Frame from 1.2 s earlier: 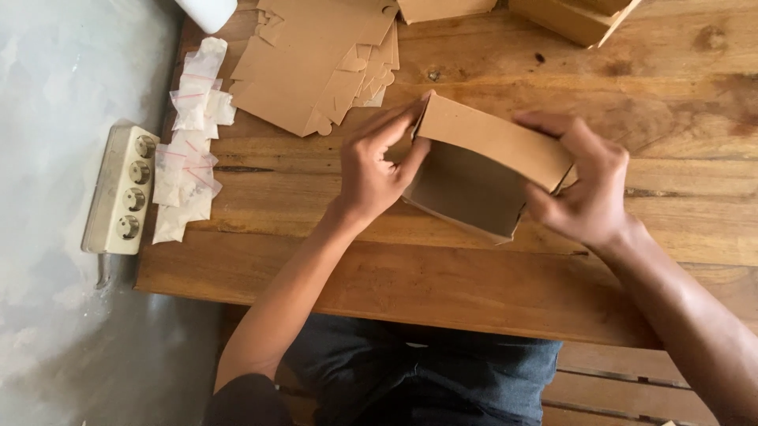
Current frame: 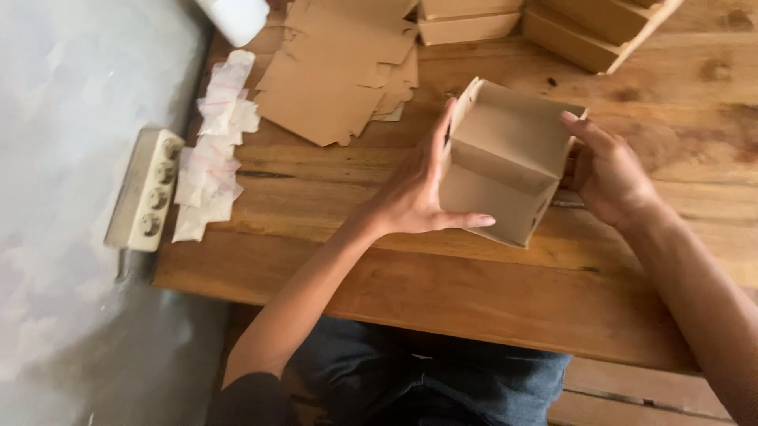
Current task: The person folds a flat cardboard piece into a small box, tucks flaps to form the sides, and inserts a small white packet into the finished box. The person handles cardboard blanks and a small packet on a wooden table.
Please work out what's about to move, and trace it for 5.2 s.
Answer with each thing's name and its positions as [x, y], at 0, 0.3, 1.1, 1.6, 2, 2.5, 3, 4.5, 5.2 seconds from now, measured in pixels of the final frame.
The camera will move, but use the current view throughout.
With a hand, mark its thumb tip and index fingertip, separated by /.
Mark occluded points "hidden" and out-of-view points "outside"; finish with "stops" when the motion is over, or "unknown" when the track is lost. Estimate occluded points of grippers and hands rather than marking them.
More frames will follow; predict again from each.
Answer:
folded cardboard clamshell box: [509, 162] [483, 163] [493, 186] [500, 201] [497, 208] [496, 194] [502, 189] stops
small white zip packet: hidden hidden [218, 121] [283, 106] [452, 214] [462, 227] [476, 222] [485, 235] [500, 229]
left hand: [487, 225]/[451, 102] [354, 107]/[350, 83] [221, 125]/[210, 103] [284, 104]/[286, 82] [435, 202]/[443, 192] [454, 220]/[466, 198] [468, 222]/[470, 214] [486, 242]/[486, 239] [486, 235]/[488, 235]
right hand: [565, 116]/[555, 129] [543, 118]/[525, 119] unknown

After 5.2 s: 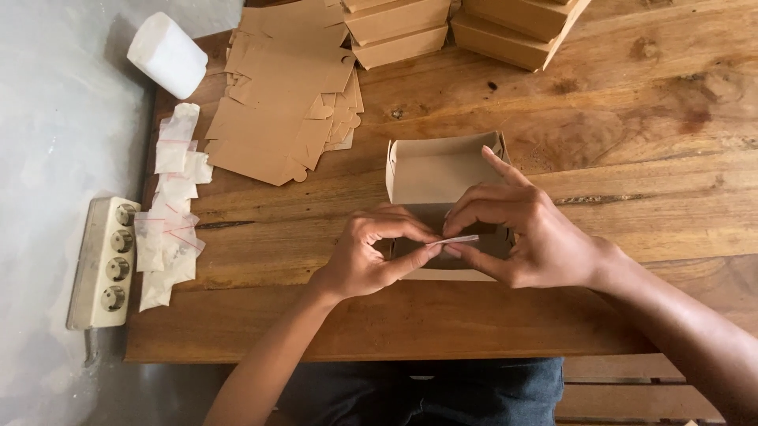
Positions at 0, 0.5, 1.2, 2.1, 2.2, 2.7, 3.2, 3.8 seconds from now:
folded cardboard clamshell box: [448, 204] [448, 204] [448, 204] [448, 204] [448, 204] [419, 194] [435, 200] [471, 201]
small white zip packet: [452, 243] [456, 245] [442, 238] [452, 242] [450, 239] [452, 224] [457, 222] [453, 230]
left hand: [441, 251]/[442, 250] [442, 254]/[440, 256] [431, 241]/[431, 240] [443, 248]/[442, 246] [443, 258]/[441, 230] [429, 254]/[403, 157] [394, 286]/[379, 162] [429, 300]/[426, 180]
right hand: [451, 253]/[449, 240] [452, 252]/[456, 250] [454, 246]/[458, 249] [451, 248]/[456, 244] [453, 246]/[455, 241] [462, 228]/[461, 221] [466, 224]/[465, 217] [460, 225]/[459, 218]

